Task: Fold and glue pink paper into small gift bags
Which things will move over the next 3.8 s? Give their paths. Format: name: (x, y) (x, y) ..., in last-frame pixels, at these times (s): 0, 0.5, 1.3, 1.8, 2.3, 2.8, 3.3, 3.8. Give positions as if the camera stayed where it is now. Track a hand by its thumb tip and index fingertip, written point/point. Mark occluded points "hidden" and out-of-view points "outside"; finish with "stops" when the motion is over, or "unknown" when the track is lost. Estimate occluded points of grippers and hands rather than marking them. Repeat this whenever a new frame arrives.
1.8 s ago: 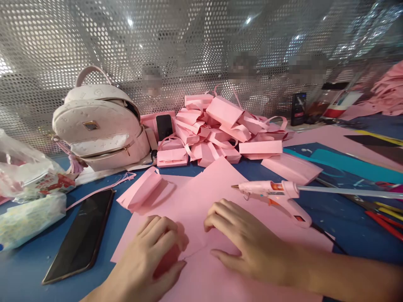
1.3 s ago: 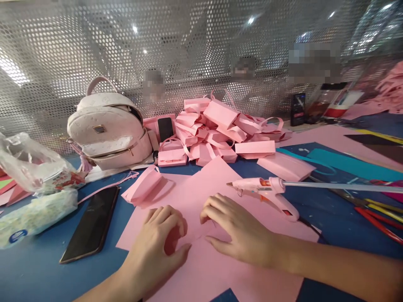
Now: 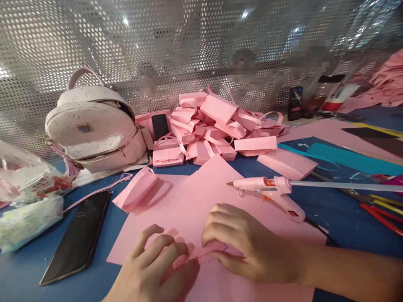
folded pink paper strip: (204, 253) (204, 254) (204, 253) (204, 252) (196, 247) (194, 238) (197, 236) (197, 233)
left hand: (188, 257)/(194, 263) (191, 258)/(194, 267) (191, 256)/(195, 267) (191, 258)/(198, 265) (180, 251)/(189, 228) (175, 245)/(184, 231) (171, 246)/(179, 244) (174, 261)/(179, 261)
right hand: (212, 249)/(209, 251) (210, 247)/(210, 255) (215, 245)/(212, 253) (215, 247)/(213, 254) (211, 238)/(208, 241) (218, 230)/(209, 232) (282, 297)/outside (287, 205)/(279, 190)

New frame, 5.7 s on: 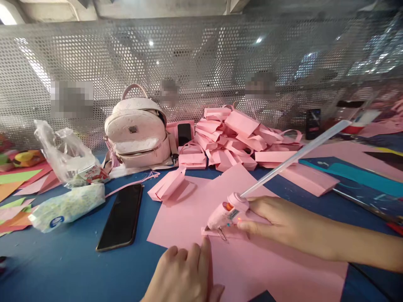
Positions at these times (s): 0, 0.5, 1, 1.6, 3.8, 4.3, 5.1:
pink hot glue gun: hidden hidden (277, 217) (296, 226) hidden (326, 201) (326, 201)
left hand: (211, 279)/(207, 238) (214, 282)/(207, 241) (208, 275)/(208, 239) (206, 272)/(208, 239) (215, 258)/(219, 260) (202, 239)/(204, 214) (202, 234)/(205, 198)

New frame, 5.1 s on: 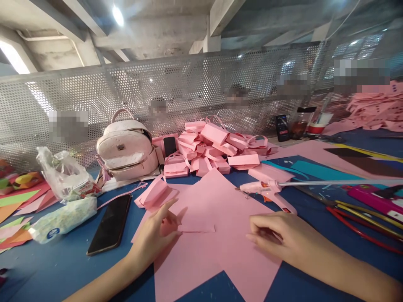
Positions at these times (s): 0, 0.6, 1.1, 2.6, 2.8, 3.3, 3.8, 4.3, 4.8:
folded pink paper strip: (196, 228) (197, 216) (193, 228) (189, 225) (188, 227) (172, 220) (161, 213) stops
left hand: (176, 229)/(178, 199) (179, 221)/(187, 197) (170, 231)/(172, 194) (167, 220)/(170, 190) (166, 219)/(170, 189) (148, 211)/(150, 181) (140, 208)/(137, 175) (144, 211)/(138, 181) (144, 213)/(138, 184)
right hand: (248, 235)/(271, 242) (204, 208)/(202, 212) (194, 204)/(192, 208) (203, 205)/(203, 211) (205, 207)/(203, 212) (204, 208)/(201, 211) (194, 215)/(196, 217) (183, 212)/(186, 215) (183, 207)/(187, 210)

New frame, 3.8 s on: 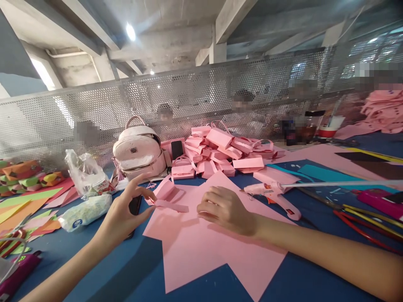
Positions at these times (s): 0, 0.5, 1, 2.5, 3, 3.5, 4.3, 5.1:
folded pink paper strip: (171, 206) (173, 208) (173, 207) (188, 219) (172, 213) (184, 219) (170, 208) (171, 206)
small pink paper gift bag: (164, 190) (164, 190) (164, 190) (167, 193) (166, 196) (170, 195) stops
left hand: (153, 203)/(151, 174) (156, 205)/(151, 179) (156, 207)/(151, 182) (162, 185)/(173, 186) (164, 204)/(175, 186) (163, 194)/(175, 190) (161, 188)/(177, 187) (159, 186)/(178, 184)
right hand: (199, 211)/(202, 213) (190, 208)/(193, 211) (190, 204)/(194, 207) (201, 198)/(203, 198) (188, 195)/(189, 196) (200, 201)/(201, 202) (180, 202)/(187, 196) (182, 200)/(189, 196)

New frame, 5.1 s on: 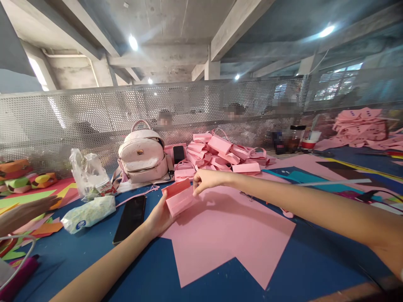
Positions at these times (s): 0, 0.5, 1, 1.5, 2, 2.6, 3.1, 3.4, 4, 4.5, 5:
folded pink paper strip: (183, 205) (181, 204) (178, 201) (174, 203) (173, 205) (176, 201) (179, 199) (181, 200) (183, 201) (184, 208) (181, 198)
small pink paper gift bag: (179, 197) (178, 197) (174, 194) (171, 192) (172, 193) (173, 192) (174, 192) (176, 194) (179, 196) (182, 202) (179, 197)
left hand: (170, 186)/(185, 185) (168, 186)/(183, 184) (165, 187)/(178, 184) (165, 188)/(179, 184) (166, 191)/(180, 186) (162, 192)/(176, 184) (162, 192)/(175, 184) (165, 191)/(174, 184) (167, 191)/(176, 185) (174, 194)/(186, 192) (172, 194)/(181, 188)
right hand: (193, 198)/(197, 196) (190, 196)/(196, 192) (190, 207)/(181, 189) (182, 224)/(174, 197) (182, 229)/(171, 205) (190, 209)/(184, 188) (192, 201)/(188, 183) (197, 194)/(190, 181) (195, 199)/(190, 187) (194, 200)/(191, 199) (196, 198)/(188, 193)

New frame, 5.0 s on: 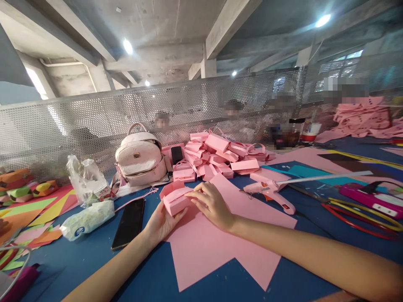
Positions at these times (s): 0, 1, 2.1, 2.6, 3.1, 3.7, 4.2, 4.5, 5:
left hand: (170, 196)/(179, 189) (171, 195)/(185, 193) (185, 212)/(192, 196) (186, 213)/(193, 196) (186, 214)/(191, 196) (172, 198)/(181, 190) (172, 198)/(180, 191) (173, 199)/(181, 192) (174, 200)/(179, 195)
right hand: (193, 198)/(184, 194) (186, 215)/(180, 207) (189, 213)/(183, 205) (189, 215)/(182, 208) (188, 216)/(184, 211) (193, 204)/(184, 197) (195, 198)/(185, 193) (194, 199)/(187, 193) (194, 200)/(186, 197)

